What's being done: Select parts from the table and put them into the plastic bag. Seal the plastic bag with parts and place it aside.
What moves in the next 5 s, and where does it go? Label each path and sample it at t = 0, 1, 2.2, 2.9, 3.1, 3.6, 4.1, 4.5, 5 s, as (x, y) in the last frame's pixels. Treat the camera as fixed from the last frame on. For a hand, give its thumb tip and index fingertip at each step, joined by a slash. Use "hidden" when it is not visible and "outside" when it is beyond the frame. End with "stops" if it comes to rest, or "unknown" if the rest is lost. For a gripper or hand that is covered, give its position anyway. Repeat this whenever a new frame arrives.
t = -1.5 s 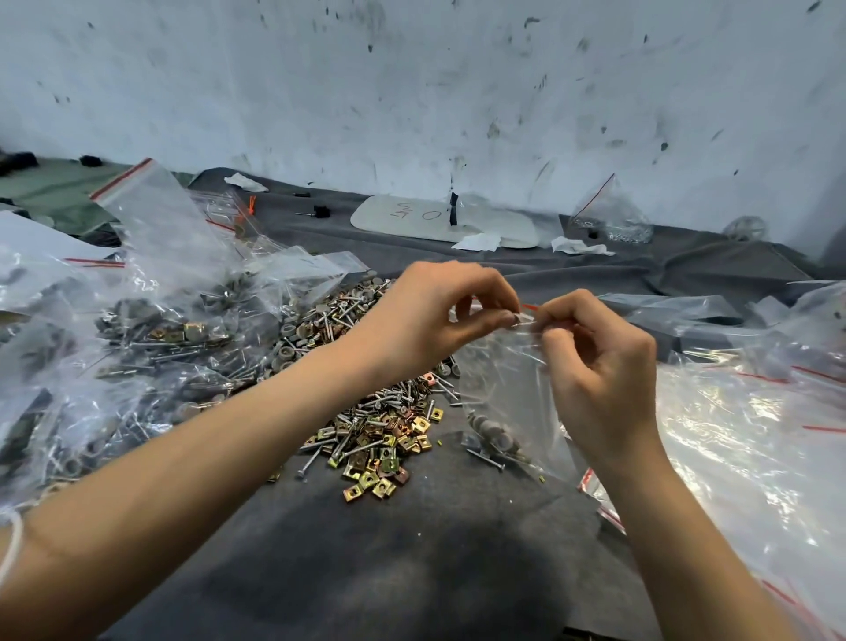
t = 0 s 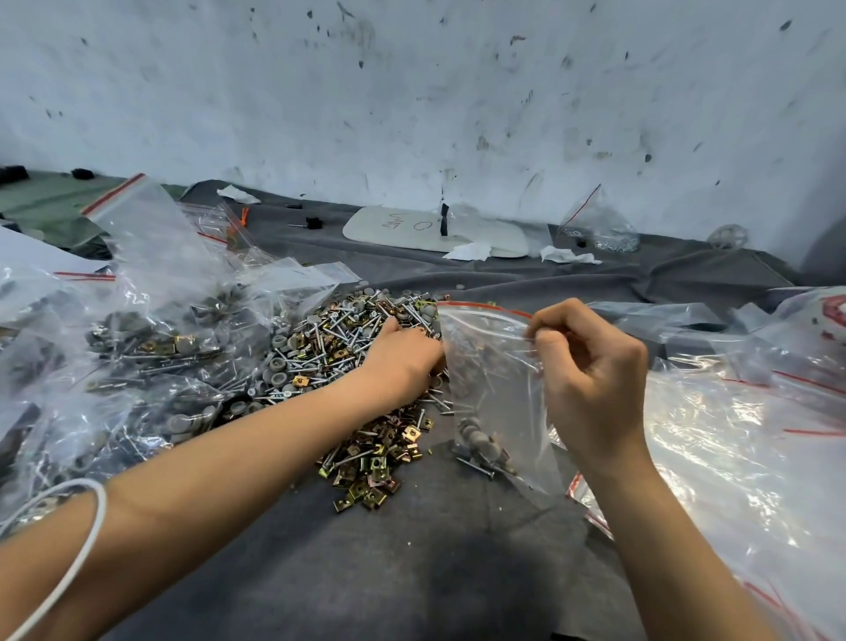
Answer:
clear zip bag with red stripe: (496, 394) (494, 395) (475, 371) (498, 359) (488, 371) (485, 369) (486, 376) (486, 383) (485, 391)
left hand: (427, 357)/(439, 357) (497, 324)/(496, 310) (442, 307)/(447, 283) (455, 293)/(462, 316) (444, 307)/(448, 327) (439, 309)/(444, 324) (450, 320)/(449, 337) (462, 333)/(463, 347) (481, 352)/(486, 363)
right hand: (545, 334)/(524, 345) (537, 331)/(521, 345) (536, 317)/(533, 320) (568, 308)/(562, 319) (553, 319)/(549, 330) (530, 319)/(523, 330) (527, 330)/(529, 350) (512, 344)/(516, 353) (504, 361)/(509, 355)

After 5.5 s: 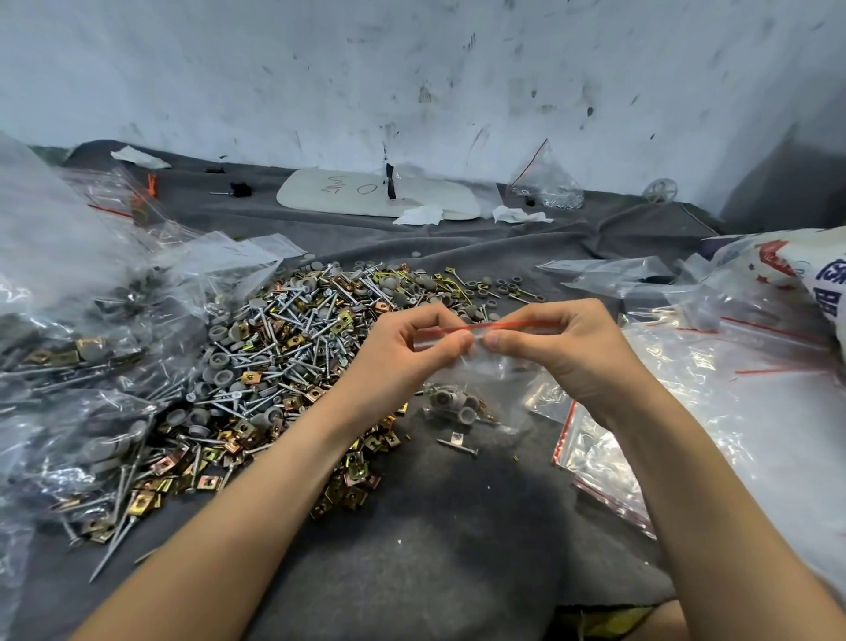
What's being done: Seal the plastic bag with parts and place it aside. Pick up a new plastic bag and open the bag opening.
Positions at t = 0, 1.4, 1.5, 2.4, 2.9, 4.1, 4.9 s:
clear zip bag with red stripe: (473, 381) (474, 363) (469, 367) (181, 251) (126, 295) stops
clear zip bag with red stripe: hidden hidden hidden (587, 398) (589, 396) (702, 258) (528, 426)
left hand: (474, 340)/(470, 349) (450, 322)/(427, 336) (437, 320)/(412, 334) (167, 175)/(148, 165) (480, 395)/(509, 360) (434, 353)/(464, 335) (461, 357)/(474, 342)
right hand: (477, 350)/(483, 337) (523, 305)/(508, 310) (519, 305)/(505, 311) (566, 345)/(558, 344) (536, 389)/(537, 386) (756, 265)/(749, 259) (500, 323)/(491, 328)

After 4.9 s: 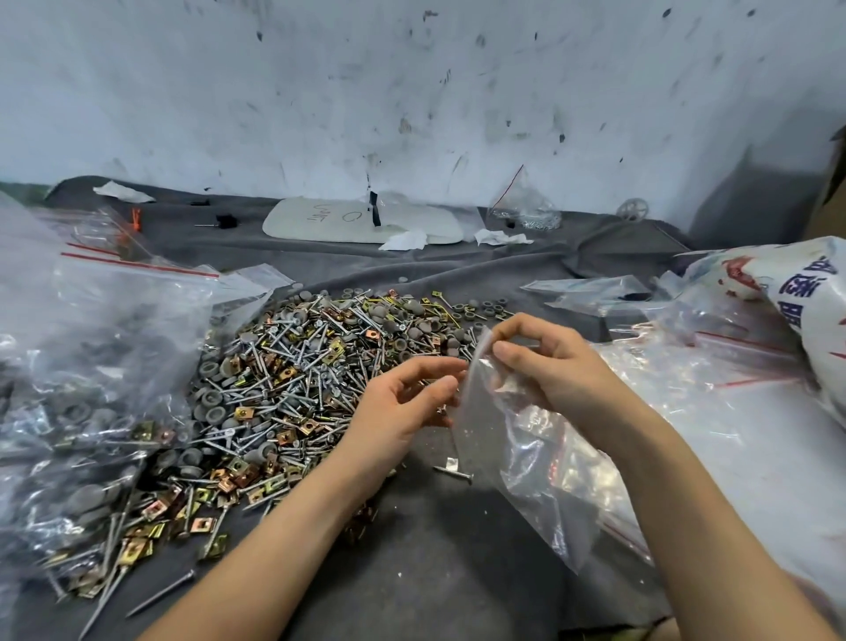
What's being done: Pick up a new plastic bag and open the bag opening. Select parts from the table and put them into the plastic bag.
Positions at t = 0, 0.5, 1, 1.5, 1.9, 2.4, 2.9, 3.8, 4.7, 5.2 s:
clear zip bag with red stripe: (522, 449) (507, 455) (518, 495) (506, 502) (453, 453) (448, 426) (458, 432) (416, 400) (440, 392) (416, 381)
left hand: (454, 383)/(466, 368) (465, 409)/(462, 404) (476, 415)/(463, 386) (461, 412)/(459, 411) (394, 337)/(413, 378) (404, 379)/(409, 384) (424, 393)/(433, 389) (366, 356)/(379, 358) (382, 369)/(398, 370) (365, 345)/(379, 336)
right hand: (490, 348)/(482, 355) (476, 368)/(476, 378) (484, 386)/(474, 391) (479, 393)/(474, 393) (464, 422)/(463, 416) (505, 401)/(494, 398) (455, 340)/(433, 331) (453, 395)/(448, 399) (494, 302)/(488, 310) (466, 406)/(461, 400)

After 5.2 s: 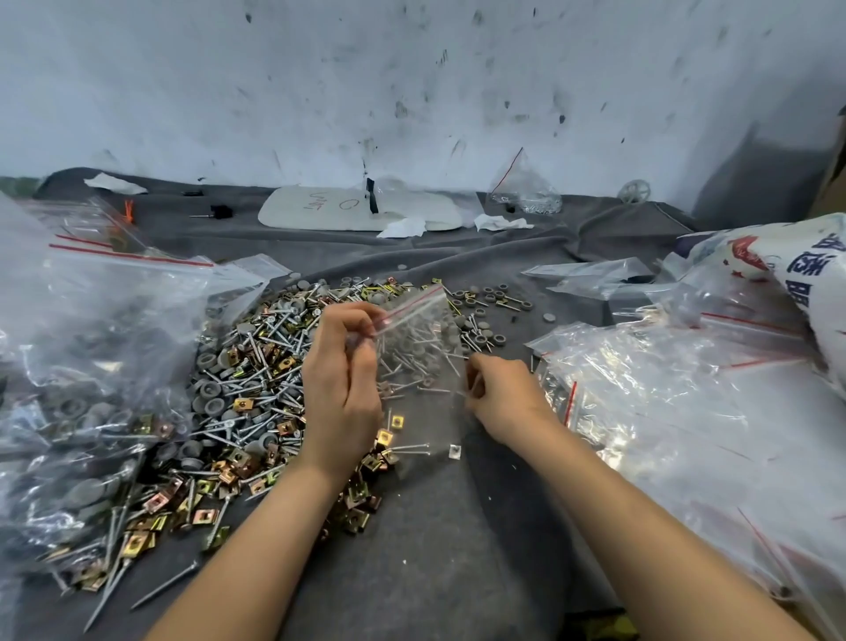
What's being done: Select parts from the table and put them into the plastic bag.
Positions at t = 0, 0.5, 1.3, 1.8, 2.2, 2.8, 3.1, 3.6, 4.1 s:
clear zip bag with red stripe: (420, 370) (425, 325) (370, 330) (367, 317) (353, 323) (354, 323) (347, 318) (354, 333) (350, 328)
left hand: (368, 335)/(381, 325) (408, 288)/(418, 291) (359, 284)/(373, 288) (357, 281)/(363, 280) (353, 283)/(362, 286) (355, 286)/(364, 285) (340, 277)/(360, 282) (355, 290)/(364, 289) (347, 287)/(357, 292)
right hand: (471, 395)/(465, 389) (518, 291)/(507, 281) (396, 269)/(381, 243) (450, 390)/(452, 382) (458, 228)/(458, 222) (449, 342)/(435, 340) (416, 383)/(412, 379) (440, 381)/(421, 365) (425, 397)/(427, 388)

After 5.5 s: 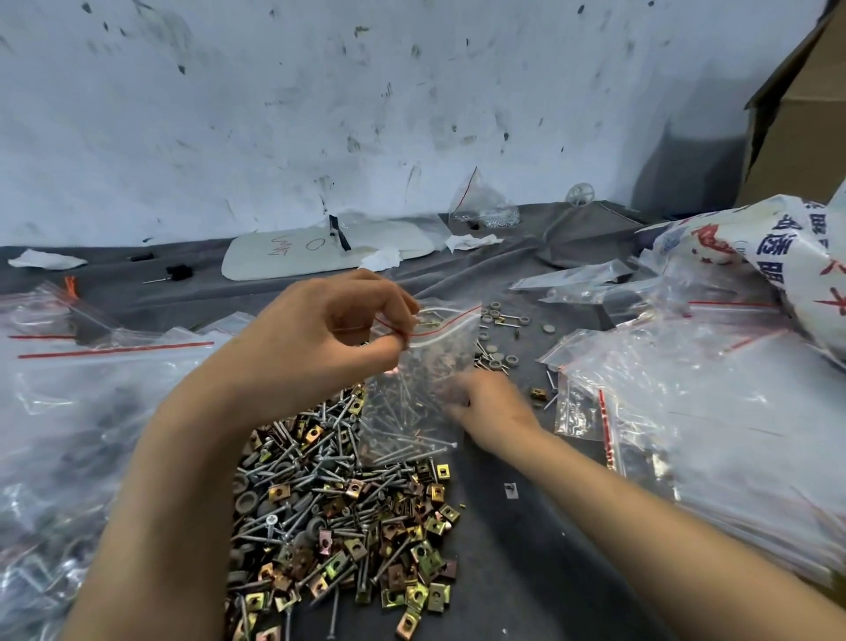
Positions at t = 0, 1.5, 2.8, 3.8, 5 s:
clear zip bag with red stripe: (416, 389) (407, 378) (442, 387) (420, 376) (419, 373)
left hand: (408, 344)/(418, 347) (389, 331)/(403, 324) (418, 351)/(428, 355) (412, 340)/(417, 339) (414, 329)/(421, 326)
right hand: (444, 403)/(447, 402) (442, 444)/(445, 442) (439, 278)/(452, 264) (462, 420)/(461, 411) (492, 398)/(489, 382)

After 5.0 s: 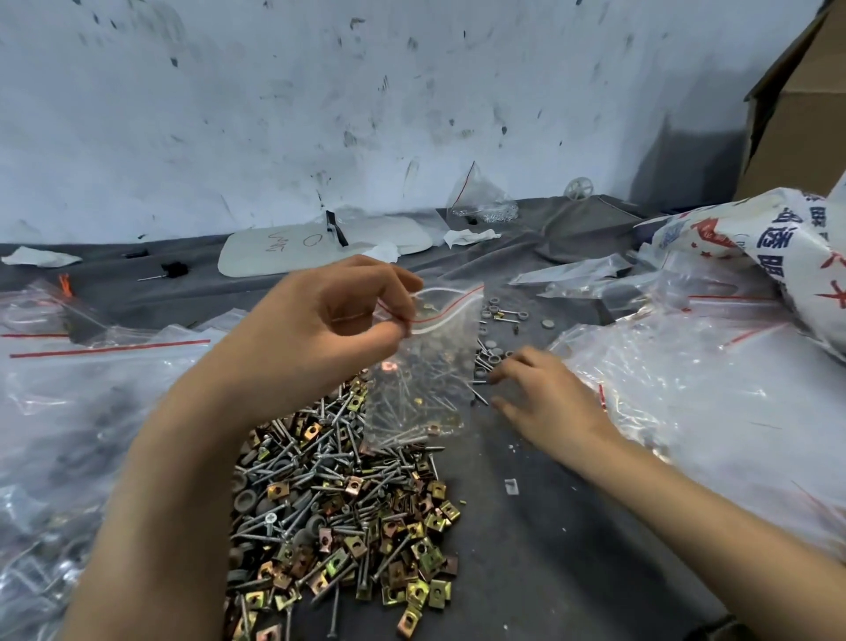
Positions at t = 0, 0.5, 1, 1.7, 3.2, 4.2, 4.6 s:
clear zip bag with red stripe: (419, 370) (409, 365) (426, 385) (454, 393) (451, 384) (428, 371) (432, 381)
brass square clip nut: hidden (438, 492) (456, 410) (466, 354) (461, 424) (444, 419) (450, 430)
left hand: (414, 326)/(421, 322) (402, 322)/(404, 323) (454, 354)/(453, 341) (462, 349)/(463, 352) (462, 350)/(467, 342) (436, 335)/(440, 332) (442, 343)/(447, 338)
right hand: (492, 395)/(488, 379) (430, 489)/(426, 470) (464, 409)/(476, 399) (470, 372)/(478, 359) (480, 295)/(463, 285) (442, 522)/(421, 492) (466, 495)/(469, 482)

